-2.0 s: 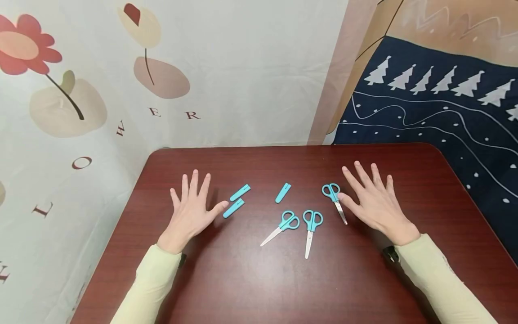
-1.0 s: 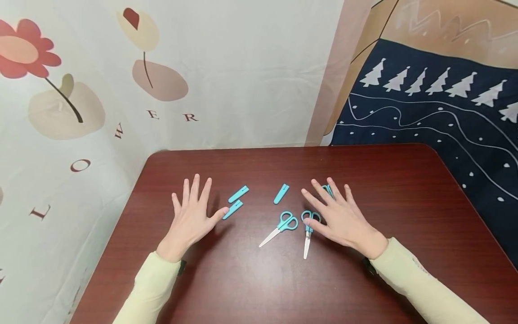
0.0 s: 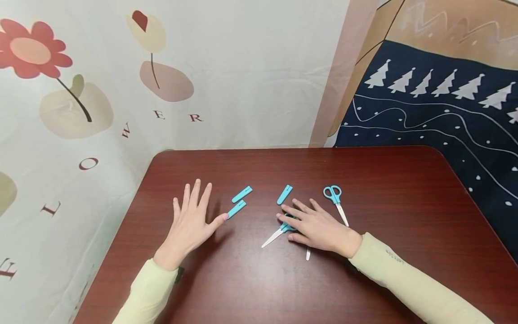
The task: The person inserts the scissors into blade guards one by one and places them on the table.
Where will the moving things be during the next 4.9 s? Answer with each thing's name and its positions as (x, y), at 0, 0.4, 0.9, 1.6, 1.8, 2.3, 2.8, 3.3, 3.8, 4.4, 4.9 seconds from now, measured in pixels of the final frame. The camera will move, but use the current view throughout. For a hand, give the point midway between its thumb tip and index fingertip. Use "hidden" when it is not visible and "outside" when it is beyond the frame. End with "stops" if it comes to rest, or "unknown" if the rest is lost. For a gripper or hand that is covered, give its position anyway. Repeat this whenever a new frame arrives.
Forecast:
blue-handled scissors: (281, 230) (281, 232) (283, 233) (296, 222) (299, 220) (306, 219) (309, 219) (313, 217) (316, 216) (316, 213) (311, 211)
blue blade guard: (236, 210) (236, 210) (236, 210) (236, 210) (236, 210) (237, 209) (237, 209) (239, 212) (241, 213) (249, 214) (258, 215)
left hand: (211, 200) (215, 203) (231, 208) (233, 207) (234, 210) (233, 210) (233, 212) (233, 215) (238, 216) (248, 216) (256, 217)
right hand: (276, 228) (279, 231) (281, 232) (294, 221) (298, 221) (303, 219) (306, 218) (310, 217) (313, 216) (312, 212) (307, 212)

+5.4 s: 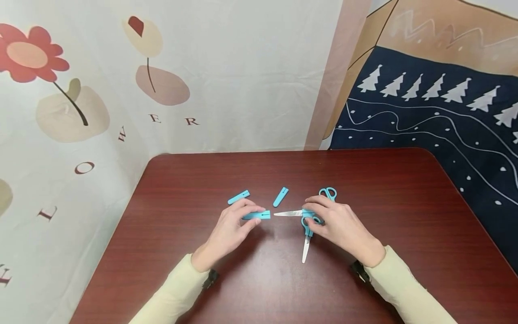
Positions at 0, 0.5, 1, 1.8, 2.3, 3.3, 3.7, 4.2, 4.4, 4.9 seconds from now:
blue-handled scissors: (303, 213) (300, 216) (299, 216) (295, 217) (293, 217) (290, 218) stops
blue blade guard: (257, 215) (260, 217) (262, 218) (265, 218) (267, 219) (269, 219) stops
left hand: (255, 218) (257, 220) (260, 220) (263, 220) (265, 220) (266, 221) stops
right hand: (298, 215) (297, 218) (295, 218) (290, 219) (288, 219) (285, 220) stops

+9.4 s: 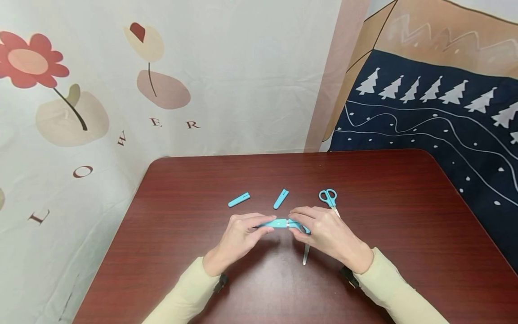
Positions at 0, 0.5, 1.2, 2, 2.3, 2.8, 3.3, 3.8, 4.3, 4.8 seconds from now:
blue-handled scissors: (290, 223) (288, 226) (287, 225) (287, 223) (287, 224) (286, 224) (277, 221) (250, 203) (245, 190) (247, 182)
blue blade guard: (274, 224) (275, 227) (274, 226) (273, 225) (272, 226) (272, 226) (263, 221) (237, 205) (233, 192) (238, 183)
left hand: (268, 225) (269, 228) (270, 228) (272, 226) (273, 228) (272, 228) (260, 223) (236, 208) (231, 193) (233, 183)
right hand: (284, 225) (283, 227) (281, 227) (282, 225) (281, 225) (279, 225) (285, 217) (303, 213) (311, 214) (316, 215)

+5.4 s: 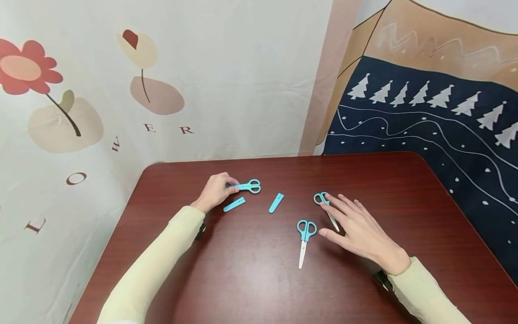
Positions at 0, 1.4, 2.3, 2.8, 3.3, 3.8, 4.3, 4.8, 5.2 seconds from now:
blue-handled scissors: (305, 239) (305, 239) (305, 239) (304, 242) (306, 244) (314, 235) stops
left hand: (231, 188) (227, 184) (209, 206) (209, 214) (218, 215) (229, 203) (234, 199) (233, 202) (232, 204)
right hand: (315, 218) (300, 228) (294, 243) (298, 245) (302, 244) (309, 236) stops

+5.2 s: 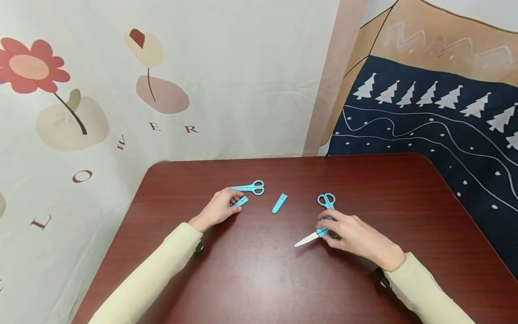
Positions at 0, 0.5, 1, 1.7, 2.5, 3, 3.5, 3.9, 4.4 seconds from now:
blue-handled scissors: (320, 233) (319, 233) (317, 231) (313, 226) (300, 220) (295, 221) (294, 222) (291, 221) (288, 221)
blue blade guard: (240, 202) (240, 205) (241, 204) (244, 210) (251, 219) (253, 221) (255, 221) stops
left hand: (235, 203) (235, 206) (237, 205) (241, 212) (246, 221) (248, 223) stops
right hand: (315, 236) (314, 237) (313, 234) (309, 229) (295, 223) (290, 224) (289, 224) (286, 224) (283, 225)

